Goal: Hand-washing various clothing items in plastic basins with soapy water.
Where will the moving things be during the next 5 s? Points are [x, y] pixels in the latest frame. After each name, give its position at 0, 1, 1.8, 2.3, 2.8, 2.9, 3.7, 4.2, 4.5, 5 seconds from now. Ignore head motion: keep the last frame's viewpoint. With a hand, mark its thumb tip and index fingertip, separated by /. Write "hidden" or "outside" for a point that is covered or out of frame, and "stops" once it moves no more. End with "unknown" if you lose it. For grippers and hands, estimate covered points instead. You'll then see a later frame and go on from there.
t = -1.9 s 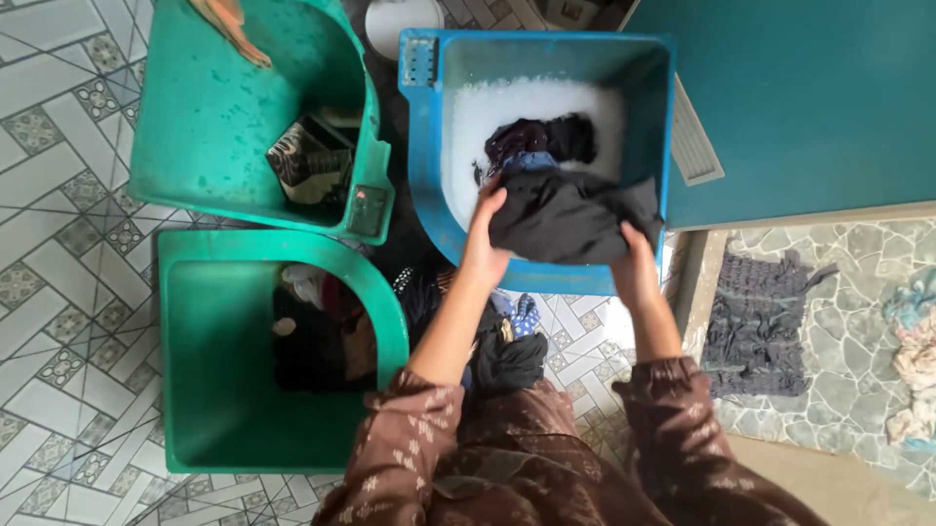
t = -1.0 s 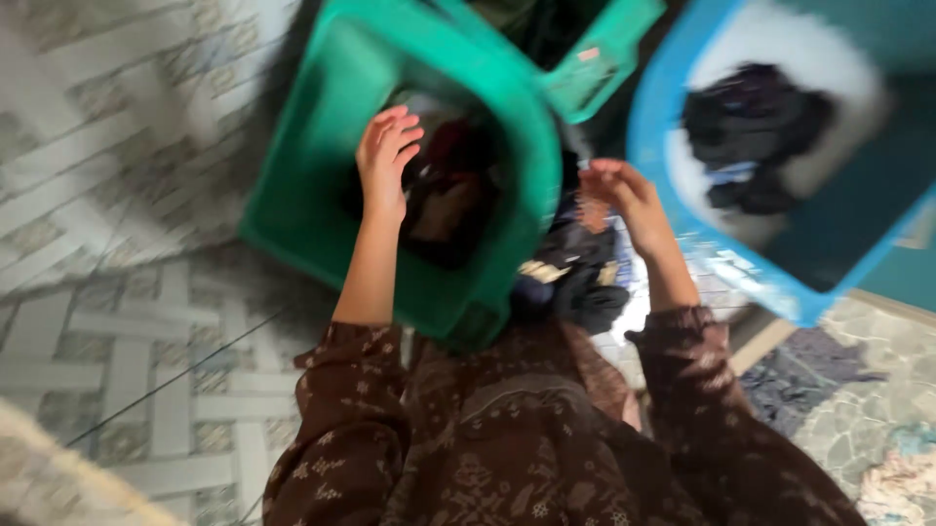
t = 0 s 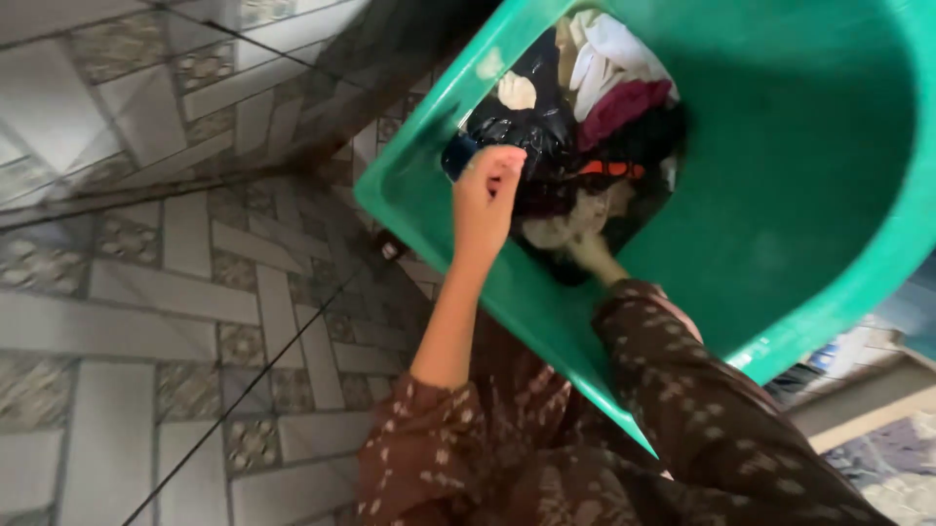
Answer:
pale pink garment: [573, 222] outside hidden hidden hidden hidden outside hidden hidden hidden
left hand: [516, 162]/[519, 153] [866, 508]/[877, 379] [704, 491]/[690, 433] [724, 339]/[650, 219] outside outside [581, 164]/[613, 165] outside [809, 452]/outside outside
right hand: [560, 235]/[566, 226] outside unknown

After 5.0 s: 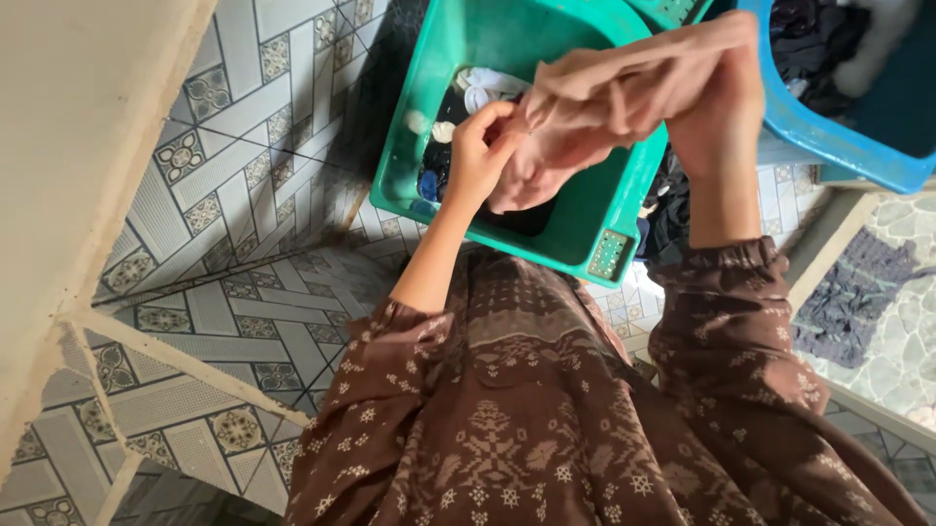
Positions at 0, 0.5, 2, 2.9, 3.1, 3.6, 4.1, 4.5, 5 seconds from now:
pale pink garment: [600, 105] [508, 125] [392, 325] [270, 525] [273, 520] [232, 407] [290, 187] [364, 166] [415, 202]
left hand: [522, 131]/[520, 117] [534, 153]/[527, 137] [363, 490]/[338, 485] outside outside outside outside [149, 216]/[160, 204] [221, 278]/[261, 220]
right hand: [743, 37]/[699, 32] [546, 160]/[554, 157] [344, 500]/[338, 500] outside outside outside [131, 316]/[120, 269] [193, 224]/[203, 177] [339, 208]/[323, 215]

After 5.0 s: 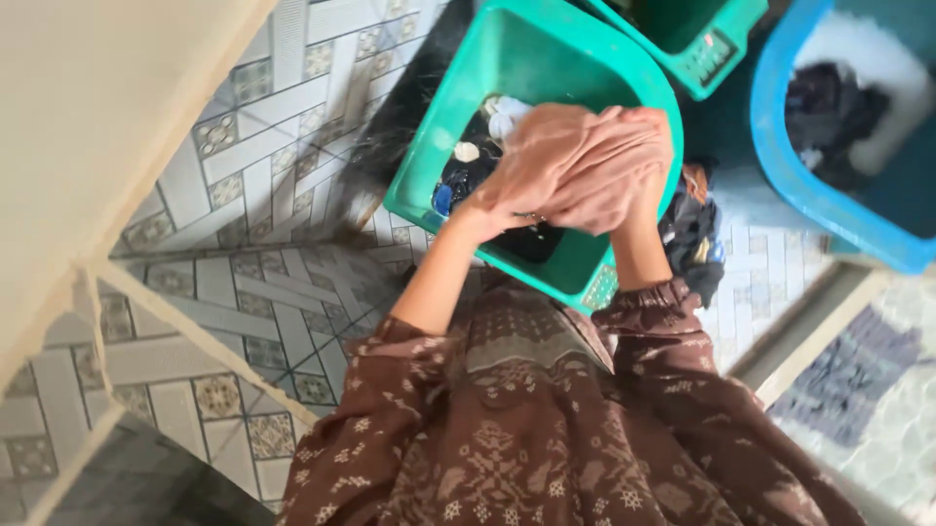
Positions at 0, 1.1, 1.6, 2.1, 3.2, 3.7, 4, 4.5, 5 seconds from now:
pale pink garment: [585, 165] [566, 153] [658, 154] [818, 147] [830, 65] stops
black garment: [468, 172] [468, 172] [468, 172] [468, 172] [468, 172] [468, 172] [468, 172] [493, 182] [498, 166]
left hand: [550, 167]/[566, 132] [571, 129]/[563, 123] [677, 93]/[687, 67] [891, 30]/[885, 23] outside outside [444, 117]/[482, 120] [422, 183]/[444, 178] [440, 170]/[453, 168]
right hand: [632, 129]/[615, 135] [603, 143]/[574, 129] [756, 144]/[742, 129] outside outside [691, 78]/[677, 65] [555, 162]/[547, 157] [501, 191]/[496, 184] [520, 191]/[510, 181]

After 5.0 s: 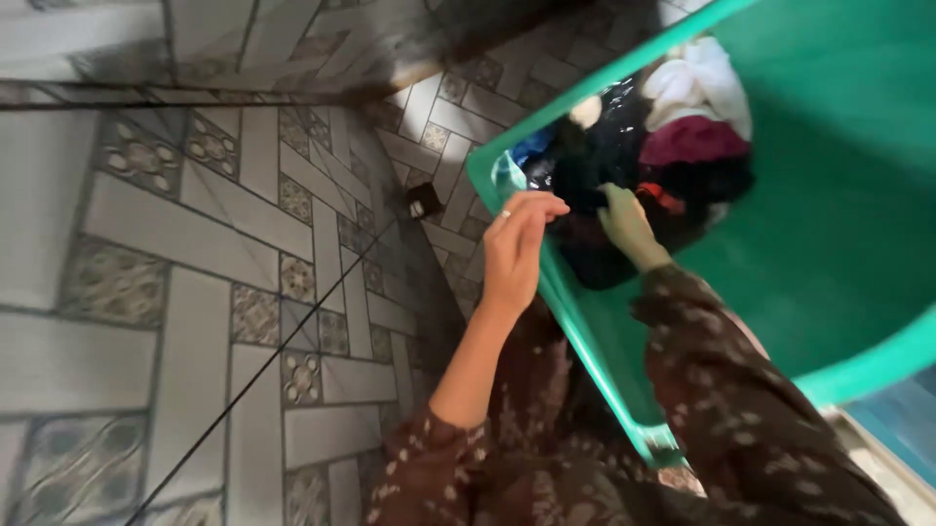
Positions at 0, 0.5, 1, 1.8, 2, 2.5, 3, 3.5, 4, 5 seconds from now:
black garment: [600, 161] [708, 308] outside [828, 451] [887, 465] outside outside outside [862, 266] [896, 404]
left hand: [538, 211]/[560, 210] [634, 300]/[660, 227] outside [917, 487]/outside outside unknown
right hand: [601, 209]/[598, 186] [804, 422]/[839, 414] outside outside unknown

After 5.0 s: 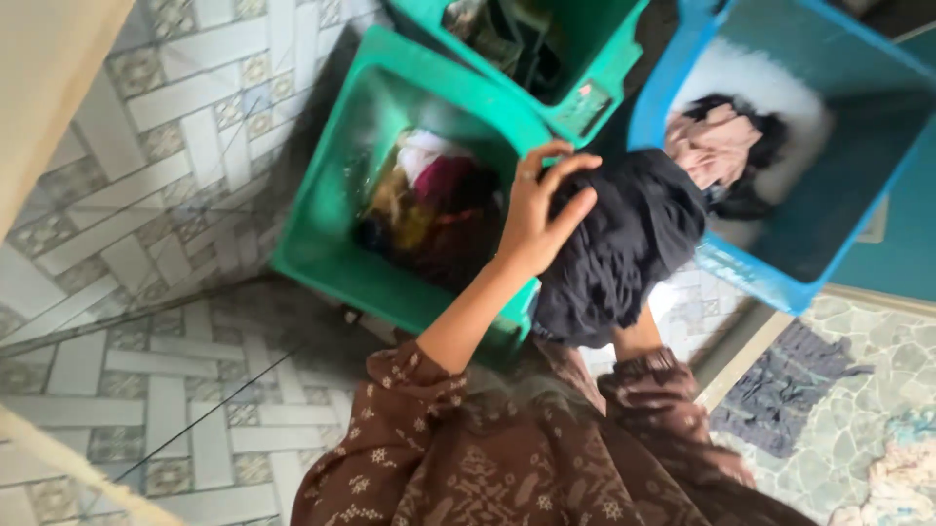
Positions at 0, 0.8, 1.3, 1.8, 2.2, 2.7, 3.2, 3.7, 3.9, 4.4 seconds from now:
black garment: [617, 241] [732, 128] stops
dark green and khaki garment: hidden hidden hidden [470, 252] [484, 271] [492, 261] [483, 266] [516, 234] [512, 239] [482, 233]
left hand: [593, 196]/[588, 163] [858, 52]/[876, 45] [600, 151]/[611, 151] [419, 225]/[423, 221] [420, 223]/[423, 220] [440, 252]/[442, 249] [471, 225]/[490, 240] [499, 245]/[513, 251] [490, 242]/[504, 249] [451, 209]/[482, 207]
right hand: [664, 218]/[626, 193] outside [726, 140]/[707, 141] [524, 210]/[520, 213] [501, 268]/[528, 258] [522, 263]/[523, 266] [537, 280]/[517, 267] [537, 203]/[529, 181] [520, 217]/[531, 206] [494, 228]/[502, 228]

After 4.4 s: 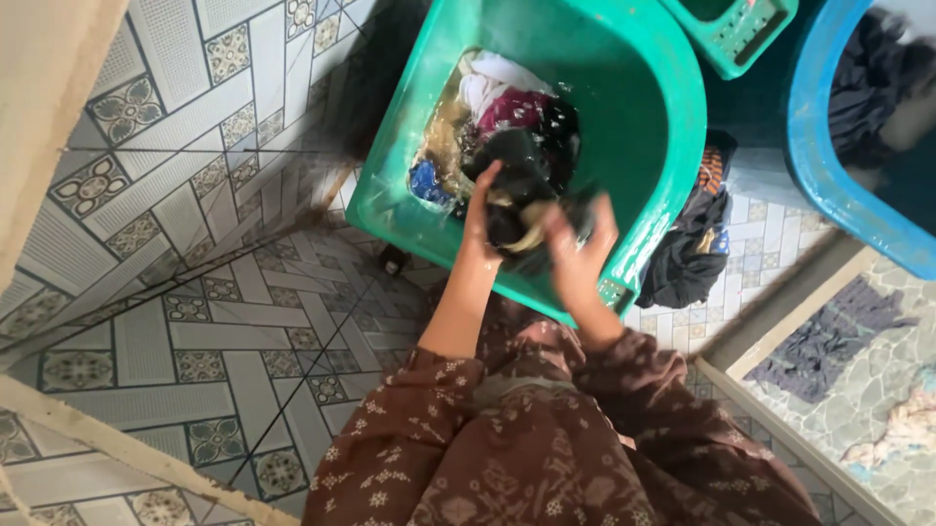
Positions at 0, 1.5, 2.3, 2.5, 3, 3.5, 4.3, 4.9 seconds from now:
dark green and khaki garment: [526, 202] [615, 166] outside outside [821, 96] stops
white and magenta cloth bundle: [506, 95] [506, 95] [506, 95] [506, 95] [506, 95] [506, 95] [506, 95] [396, 163]
left hand: [488, 162]/[528, 160] [592, 129]/[593, 93] outside outside [804, 59]/[855, 79] [445, 187]/[454, 182] [406, 218]/[401, 210] [438, 225]/[449, 238]
right hand: [550, 211]/[560, 210] [704, 153]/[670, 126] outside outside outside [515, 122]/[500, 128] [452, 154]/[439, 144] [468, 248]/[462, 234]

